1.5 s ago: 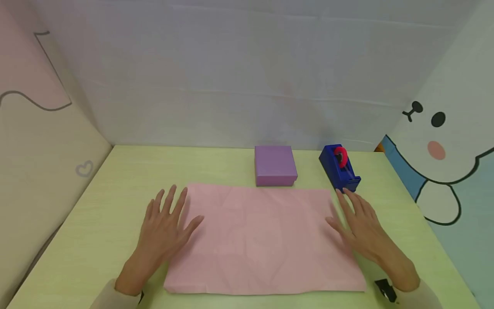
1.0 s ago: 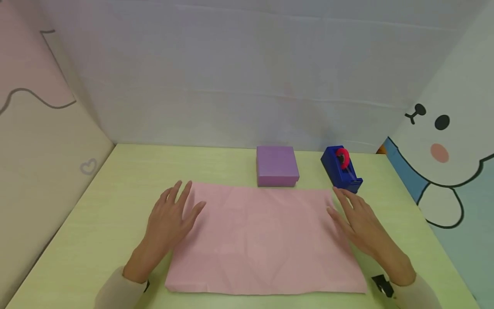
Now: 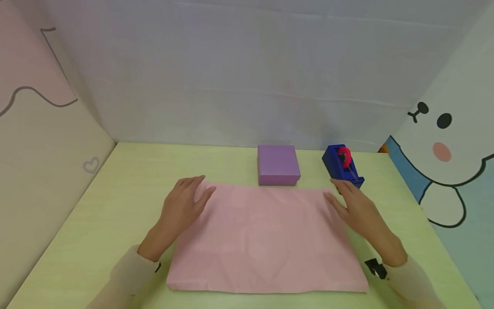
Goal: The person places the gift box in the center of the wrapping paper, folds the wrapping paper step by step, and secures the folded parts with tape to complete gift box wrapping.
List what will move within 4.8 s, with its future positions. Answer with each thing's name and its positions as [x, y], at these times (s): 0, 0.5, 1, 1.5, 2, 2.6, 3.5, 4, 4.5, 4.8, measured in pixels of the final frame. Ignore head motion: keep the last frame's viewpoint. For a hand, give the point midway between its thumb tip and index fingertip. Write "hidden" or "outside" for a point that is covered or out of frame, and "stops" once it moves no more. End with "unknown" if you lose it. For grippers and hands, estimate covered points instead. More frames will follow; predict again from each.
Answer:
left hand: [208, 184] [215, 180] [222, 176] [231, 174] [237, 171] [246, 172] [262, 170] [266, 164] stops
right hand: [328, 189] [323, 185] [318, 180] [312, 177] [307, 175] [301, 173] [295, 168] [291, 164] stops

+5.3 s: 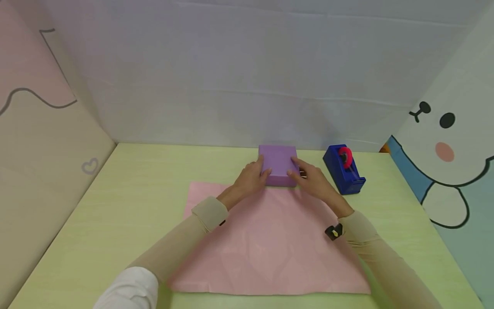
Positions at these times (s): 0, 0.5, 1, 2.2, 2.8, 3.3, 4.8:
purple gift box: [278, 164] [278, 164] [277, 165] [274, 173] [273, 179] [272, 183] [271, 201]
left hand: [265, 162] [264, 161] [263, 163] [259, 173] [257, 180] [255, 185] [254, 203]
right hand: [290, 165] [288, 166] [289, 167] [286, 177] [285, 183] [284, 188] [282, 206]

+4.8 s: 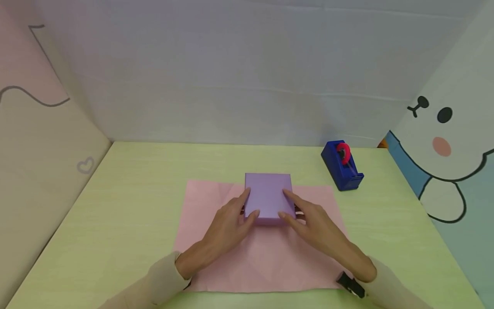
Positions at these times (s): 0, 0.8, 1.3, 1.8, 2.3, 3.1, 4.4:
purple gift box: [269, 198] [267, 208] [268, 214] [267, 219] [267, 222] stops
left hand: [252, 201] [249, 212] [249, 217] [249, 222] [249, 224] [251, 226] [255, 231]
right hand: [280, 203] [279, 213] [279, 219] [279, 224] [280, 227] stops

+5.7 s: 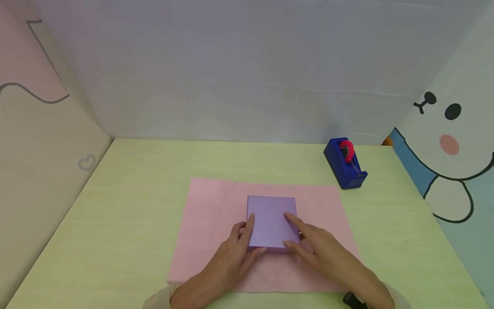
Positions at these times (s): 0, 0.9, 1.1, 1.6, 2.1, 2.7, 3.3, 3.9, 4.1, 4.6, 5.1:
purple gift box: [272, 223] [272, 219] [271, 218] [268, 213] stops
pink and blue wrapping paper: [266, 234] [266, 230] [266, 228] [263, 224] stops
right hand: [284, 229] [285, 224] [284, 223] [281, 220] [282, 219] [284, 221] [293, 215] [309, 210] [313, 209] [325, 206] [335, 207]

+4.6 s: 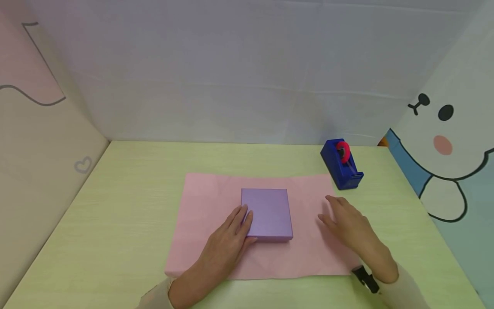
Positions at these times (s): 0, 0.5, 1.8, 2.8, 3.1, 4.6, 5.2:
pink and blue wrapping paper: [261, 225] [261, 225] [262, 224] [259, 224] [256, 224] [240, 225] [238, 226]
right hand: [322, 207] [332, 207] [333, 209] [323, 204] [313, 200] [275, 196] [264, 202]

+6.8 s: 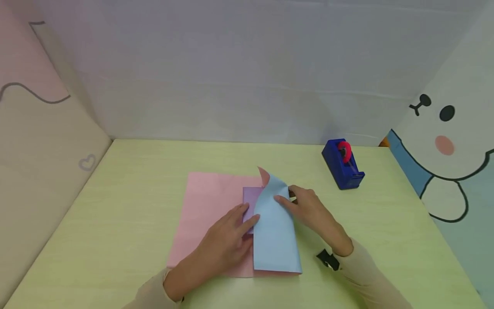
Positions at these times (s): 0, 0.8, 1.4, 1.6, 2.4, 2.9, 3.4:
left hand: [254, 227] [242, 216] [244, 206] [251, 197] [265, 183] [268, 169] [268, 163]

